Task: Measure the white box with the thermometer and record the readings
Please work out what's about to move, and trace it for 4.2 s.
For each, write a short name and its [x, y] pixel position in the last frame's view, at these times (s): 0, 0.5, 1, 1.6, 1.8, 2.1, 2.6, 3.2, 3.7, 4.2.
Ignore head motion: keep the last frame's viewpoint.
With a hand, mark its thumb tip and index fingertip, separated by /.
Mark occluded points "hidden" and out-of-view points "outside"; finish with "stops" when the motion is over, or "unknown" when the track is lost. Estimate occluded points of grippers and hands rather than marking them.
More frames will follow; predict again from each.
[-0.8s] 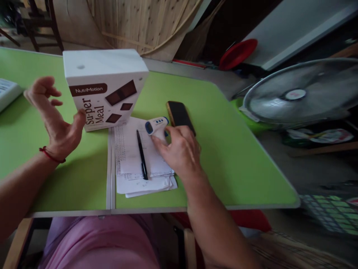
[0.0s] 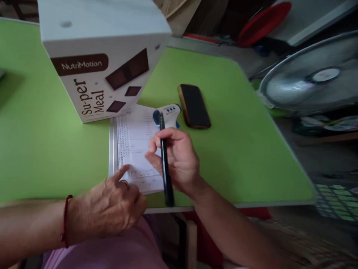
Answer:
black pen: [165, 159] [183, 172] [175, 175] [176, 175] [178, 172] [175, 173] [178, 172] [177, 173] [182, 170] [181, 170]
right hand: [152, 152]/[149, 137] [137, 162]/[140, 162] [133, 163]/[138, 168] [134, 163]/[138, 168] [135, 161]/[140, 166] [134, 162]/[139, 166] [136, 161]/[141, 167] [136, 161]/[142, 166] stops

